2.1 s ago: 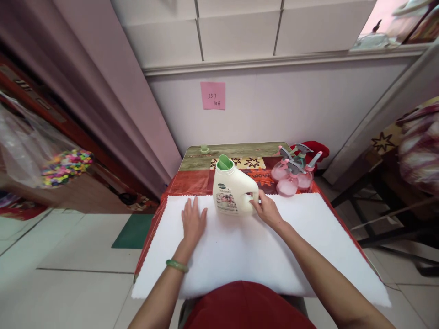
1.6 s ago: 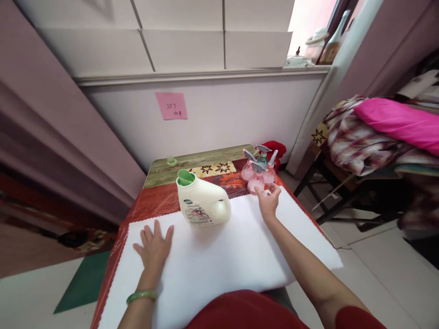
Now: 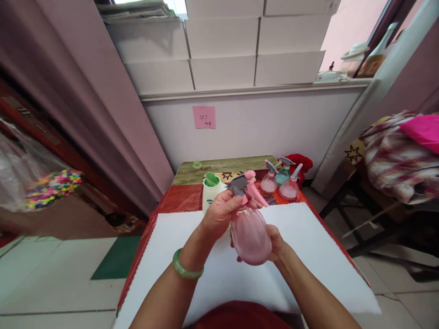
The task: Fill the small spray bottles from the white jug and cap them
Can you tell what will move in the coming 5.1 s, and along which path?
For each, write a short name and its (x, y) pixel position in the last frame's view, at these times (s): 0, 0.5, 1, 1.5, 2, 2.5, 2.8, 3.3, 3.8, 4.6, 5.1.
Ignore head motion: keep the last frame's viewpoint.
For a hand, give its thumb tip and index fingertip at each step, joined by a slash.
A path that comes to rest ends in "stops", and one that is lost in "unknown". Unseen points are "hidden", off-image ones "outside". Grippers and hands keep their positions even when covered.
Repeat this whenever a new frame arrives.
pink translucent spray bottle: (250, 236) (241, 218) (246, 215) (249, 222) (256, 218) (257, 194) (249, 187) (249, 184) (248, 182) (248, 179) (246, 178)
pink and grey spray head: (244, 186) (230, 174) (230, 173) (244, 183) (199, 164) (165, 204) (177, 223) (184, 223) stops
left hand: (245, 195)/(249, 197) (230, 184)/(236, 185) (229, 181)/(234, 181) (247, 190)/(250, 194) (195, 171)/(206, 171) (157, 208)/(164, 202) (170, 223)/(176, 219) (177, 224)/(180, 223) stops
right hand: (266, 226)/(235, 223) (263, 205)/(230, 213) (244, 232)/(258, 206) (259, 209)/(236, 225) (265, 225)/(258, 206) (256, 201)/(256, 185) (244, 191)/(250, 175) (241, 188)/(249, 169) (238, 188)/(247, 166) (236, 186)/(244, 163) (234, 185)/(242, 161)

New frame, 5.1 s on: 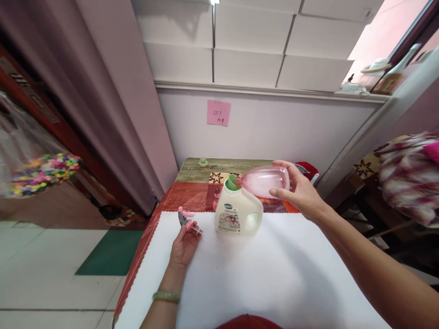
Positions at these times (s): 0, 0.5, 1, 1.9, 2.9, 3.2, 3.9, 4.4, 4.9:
pink translucent spray bottle: (265, 182) (267, 180) (267, 177) (260, 169) (254, 163) (253, 163) (287, 199) (280, 238) (270, 240)
pink and grey spray head: (186, 219) (185, 220) (186, 220) (186, 220) (187, 218) (186, 218) (177, 213) (186, 193) (221, 198)
left hand: (187, 225)/(189, 222) (187, 225)/(189, 222) (187, 225)/(190, 222) (187, 224)/(190, 222) (188, 224)/(190, 222) (188, 224)/(190, 222) (177, 218)/(179, 216) (183, 202)/(190, 201) (224, 206)/(226, 208)
right hand: (267, 191)/(273, 164) (270, 190)/(273, 162) (271, 189)/(272, 158) (264, 179)/(254, 148) (257, 174)/(243, 146) (258, 176)/(242, 146) (295, 202)/(285, 184) (291, 251)/(288, 219) (270, 262)/(284, 222)

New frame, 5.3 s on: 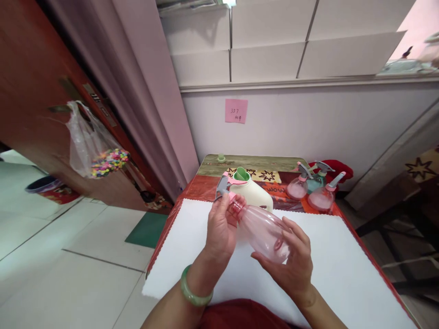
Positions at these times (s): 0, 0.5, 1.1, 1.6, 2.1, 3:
pink translucent spray bottle: (265, 233) (265, 234) (264, 241) (257, 239) (247, 232) (230, 239)
pink and grey spray head: (226, 186) (229, 188) (230, 191) (229, 190) (220, 185) (205, 193)
left hand: (228, 191)/(233, 196) (234, 196)/(237, 198) (232, 201)/(240, 202) (228, 203)/(239, 200) (220, 199)/(227, 195) (202, 203)/(211, 201)
right hand: (255, 249)/(282, 229) (257, 241)/(276, 246) (257, 243)/(266, 250) (277, 227)/(242, 238) (238, 267)/(261, 220) (247, 232)/(224, 239)

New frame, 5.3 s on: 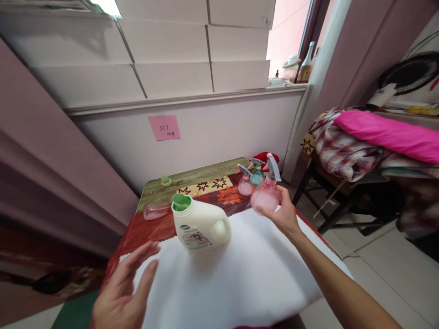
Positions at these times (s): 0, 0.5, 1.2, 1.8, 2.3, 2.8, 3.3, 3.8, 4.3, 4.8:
pink translucent spray bottle: (265, 197) (220, 278) (213, 271) (203, 270) (206, 270) (223, 257) (213, 217) (195, 214) (187, 213) (182, 213)
pink and grey spray head: (272, 169) (168, 253) (155, 238) (146, 238) (150, 241) (72, 236) (122, 278) (133, 273) (132, 272) (135, 270)
left hand: (156, 260)/(151, 244) (196, 235)/(210, 228) (178, 230)/(189, 224) (171, 233)/(186, 225) (177, 233)/(194, 227) (59, 250)/(96, 227) (123, 275)/(126, 264) (137, 275)/(142, 269) (139, 274)/(141, 268) (141, 274)/(143, 269)
right hand: (258, 207)/(272, 188) (229, 287)/(242, 227) (219, 286)/(229, 229) (220, 283)/(222, 234) (234, 234)/(206, 261) (245, 256)/(229, 236) (234, 208)/(228, 198) (219, 200)/(219, 191) (214, 196)/(216, 186) (210, 196)/(214, 185)

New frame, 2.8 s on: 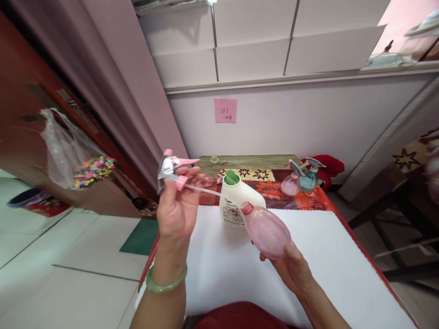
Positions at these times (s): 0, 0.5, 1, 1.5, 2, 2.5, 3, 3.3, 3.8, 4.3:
pink translucent spray bottle: (267, 231) (272, 193) (263, 186) (261, 182) (259, 180) (259, 177) (259, 175) (259, 174) (254, 170) (239, 158)
pink and grey spray head: (172, 170) (181, 214) (187, 215) (187, 214) stops
left hand: (165, 176)/(181, 170) (179, 213)/(181, 207) (185, 218)/(189, 215) (187, 218)/(189, 214) stops
right hand: (283, 242)/(267, 220) (282, 195)/(275, 185) (268, 183)/(267, 176) (265, 178)/(266, 170) (262, 176)/(265, 168) (261, 173)/(265, 165) (260, 172)/(264, 163) (261, 171)/(265, 160) (256, 171)/(260, 155) (233, 166)/(234, 139)

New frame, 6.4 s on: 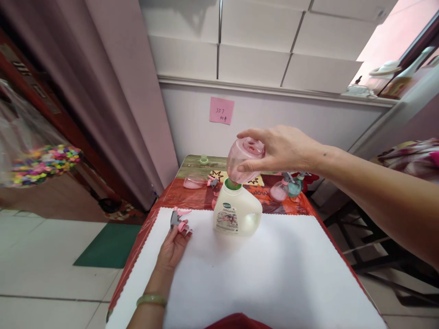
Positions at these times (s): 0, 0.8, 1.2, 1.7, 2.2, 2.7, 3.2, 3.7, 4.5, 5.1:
pink and grey spray head: (213, 183) (213, 183) (213, 183) (177, 196) (198, 191) (227, 199) (230, 201) (235, 207) (219, 204) (199, 209)
pink translucent spray bottle: (245, 159) (261, 167) (267, 174) (277, 231) (287, 244) (278, 251) (275, 253) (274, 262) (249, 262) (238, 269)
pink and grey spray head: (178, 218) (178, 219) (178, 218) (177, 196) (200, 193) (232, 201) (236, 203) (242, 210) (222, 208) (201, 212)
left hand: (178, 225)/(179, 219) (178, 224)/(179, 220) (178, 225)/(179, 218) (176, 203)/(179, 195) (201, 200)/(204, 197) (237, 207)/(239, 207) (244, 214)/(245, 212) (248, 228)/(254, 224) (216, 225)/(231, 220) (200, 229)/(211, 224)
right hand: (238, 167)/(238, 140) (261, 168)/(263, 147) (270, 175)/(270, 156) (293, 240)/(285, 216) (297, 266)/(300, 227) (270, 275)/(291, 233) (262, 265)/(292, 250) (288, 245)/(249, 251) (260, 238)/(226, 287) (256, 242)/(219, 276)

